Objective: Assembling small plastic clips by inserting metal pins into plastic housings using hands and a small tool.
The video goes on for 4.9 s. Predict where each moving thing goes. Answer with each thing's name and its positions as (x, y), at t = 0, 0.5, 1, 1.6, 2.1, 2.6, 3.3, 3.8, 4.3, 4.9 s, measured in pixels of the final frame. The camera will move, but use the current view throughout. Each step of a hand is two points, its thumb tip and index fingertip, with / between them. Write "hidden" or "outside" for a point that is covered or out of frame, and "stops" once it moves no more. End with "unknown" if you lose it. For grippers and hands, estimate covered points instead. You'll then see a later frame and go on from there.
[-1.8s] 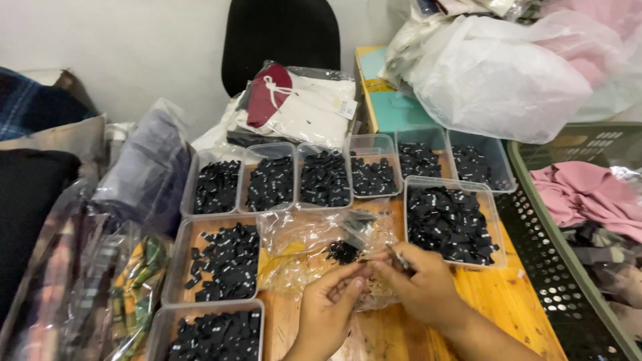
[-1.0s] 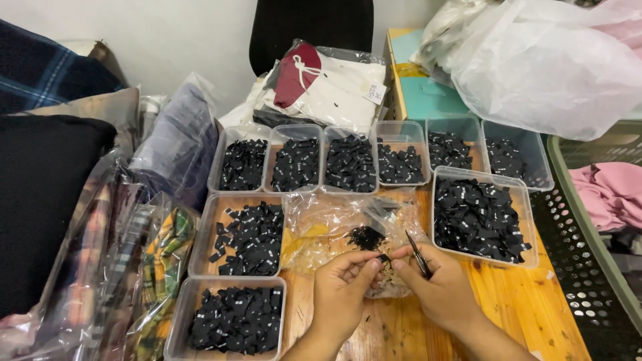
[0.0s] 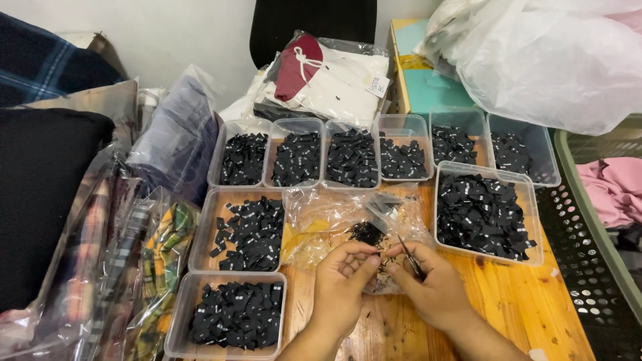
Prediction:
small black thread snips: (412, 260) (408, 264) (414, 258) (413, 260) (415, 260) (419, 260) (388, 263) stops
left hand: (378, 261)/(377, 252) (380, 263)/(373, 249) (350, 244)/(360, 236) (378, 260)/(376, 250) (384, 266)/(381, 262) (382, 265)/(388, 262) (372, 259)/(378, 258) stops
right hand: (391, 267)/(386, 258) (384, 269)/(383, 266) (395, 265)/(394, 272) (394, 266)/(391, 265) (396, 265)/(392, 269) (401, 260)/(396, 257) (393, 273)/(400, 286) stops

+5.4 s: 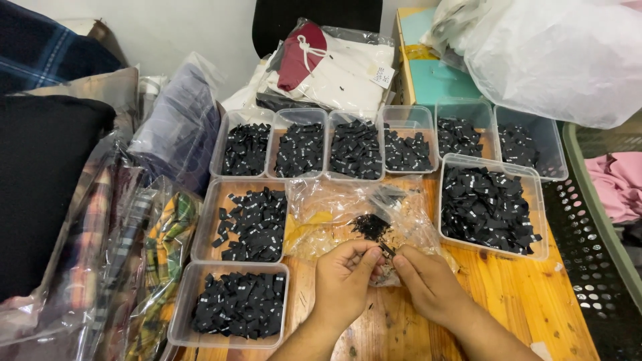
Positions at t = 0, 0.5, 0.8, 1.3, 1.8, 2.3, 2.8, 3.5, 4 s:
small black thread snips: (390, 251) (403, 247) (412, 255) (404, 262) (448, 193) (443, 148) (476, 202) (453, 202) (478, 194)
small black label: (382, 246) (377, 242) (376, 243) (384, 246) (416, 191) hidden hidden hidden hidden
left hand: (378, 251)/(383, 252) (370, 246)/(380, 239) (357, 239)/(377, 236) (362, 246)/(383, 237) (379, 253)/(381, 246) (365, 244)/(374, 234) (363, 245)/(366, 230) (393, 237)/(393, 222) (361, 292)/(373, 284)
right hand: (397, 258)/(405, 279) (411, 255)/(397, 269) (393, 265)/(393, 256) (389, 265)/(387, 245) (429, 196)/(424, 202) (442, 154)/(434, 154) (462, 204)/(469, 214) (452, 210)/(449, 200) (461, 197)/(459, 194)

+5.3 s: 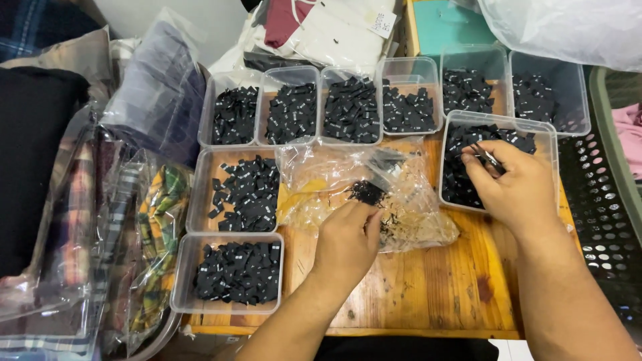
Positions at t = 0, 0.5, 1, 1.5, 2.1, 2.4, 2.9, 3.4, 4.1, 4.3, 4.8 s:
small black thread snips: (491, 160) (450, 214) (424, 225) (391, 219) (388, 220) (386, 218) (386, 219) (386, 219) (386, 220) (385, 220) (390, 213)
small black label: hidden (406, 207) (389, 221) (372, 206) (377, 212) stops
left hand: (381, 212)/(376, 218) (385, 226)/(395, 207) (386, 226)/(390, 221) (367, 212)/(370, 205) (373, 217)/(377, 215) (371, 216)/(374, 213) (374, 218)/(378, 215) (373, 218)/(378, 217) (374, 218)/(376, 215) stops
right hand: (471, 158)/(468, 149) (418, 211)/(413, 205) (399, 222)/(393, 206) (397, 228)/(402, 250) (395, 228)/(400, 247) (394, 226)/(396, 246) (393, 227)/(400, 248) (391, 227)/(401, 247) (394, 227)/(402, 248) (392, 228)/(402, 247) (399, 222)/(406, 246)

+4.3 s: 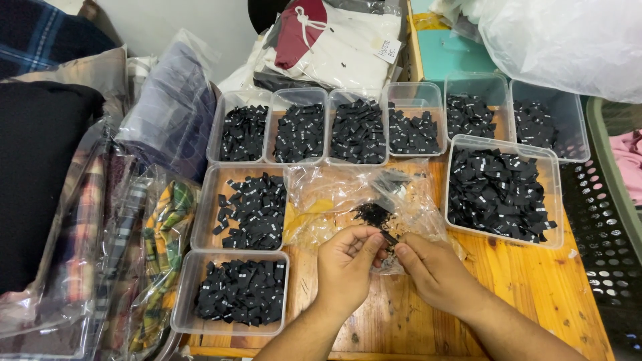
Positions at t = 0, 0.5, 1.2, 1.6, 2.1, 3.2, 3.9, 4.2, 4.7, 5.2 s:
small black thread snips: (391, 240) (396, 233) (411, 245) (391, 251) (403, 249) (426, 235) (420, 233) (402, 240) (395, 244) (394, 245)
small black label: (384, 234) (383, 231) (382, 225) (381, 234) (381, 233) (395, 243) (387, 237) (382, 234) (385, 239) (386, 241)
left hand: (380, 239)/(382, 235) (380, 237)/(381, 232) (383, 240)/(379, 219) (382, 244)/(380, 233) (381, 238)/(384, 229) (396, 252)/(392, 219) (379, 238)/(382, 236) (378, 239)/(381, 231) (380, 243)/(383, 239) (381, 244)/(384, 240)
right hand: (399, 248)/(408, 267) (405, 242)/(412, 266) (401, 249)/(397, 231) (397, 255)/(392, 240) (392, 253)/(384, 236) (405, 244)/(401, 240) (415, 243)/(400, 247) (409, 251)/(404, 267) (401, 256)/(404, 270) (401, 256)/(408, 272)

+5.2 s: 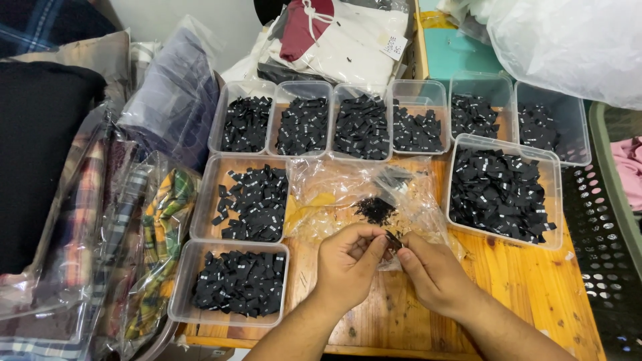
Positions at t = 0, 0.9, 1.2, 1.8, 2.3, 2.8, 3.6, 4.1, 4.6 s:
small black thread snips: (395, 242) (394, 241) (393, 240) (402, 231) (408, 230) (404, 233) (400, 238) (515, 189) (477, 148)
small black label: (389, 237) (388, 236) (387, 235) (388, 230) (382, 229) (376, 235) hidden hidden hidden
left hand: (384, 239)/(387, 235) (384, 239)/(387, 238) (383, 240)/(386, 238) (384, 235)/(388, 231) (363, 226)/(384, 223) (364, 238)/(377, 226) (258, 278)/(258, 258) (352, 293)/(356, 288) (397, 263)/(397, 234)
right hand: (402, 252)/(408, 268) (400, 251)/(403, 265) (399, 250)/(400, 262) (407, 239)/(414, 262) (416, 240)/(416, 263) (412, 242)/(411, 266) (407, 245)/(406, 265) (505, 193)/(500, 194) (479, 159)/(474, 146)

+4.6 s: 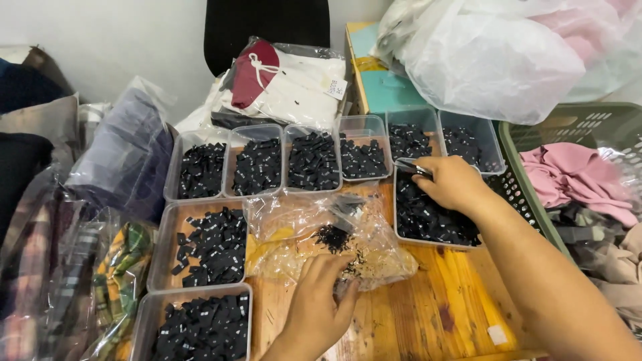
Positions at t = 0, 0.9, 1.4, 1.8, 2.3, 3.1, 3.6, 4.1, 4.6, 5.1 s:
small black thread snips: (414, 169) (442, 173) (365, 253) (373, 257) (351, 263) (348, 267) (347, 270) (346, 269) (347, 268) (352, 263)
left hand: (357, 282)/(354, 256) (344, 275)/(345, 258) (342, 273)/(343, 254) (332, 268)/(336, 262) (331, 267)/(335, 259) (329, 266)/(331, 259) (330, 266)/(334, 264) (330, 266)/(333, 263) stops
right hand: (417, 179)/(412, 168) (421, 182)/(428, 189) (352, 268)/(356, 274) (360, 264)/(357, 268) (358, 274)/(366, 294) (357, 275)/(365, 293) (353, 278)/(364, 293) (353, 278)/(363, 292) (353, 277)/(362, 291) (359, 271)/(365, 289)

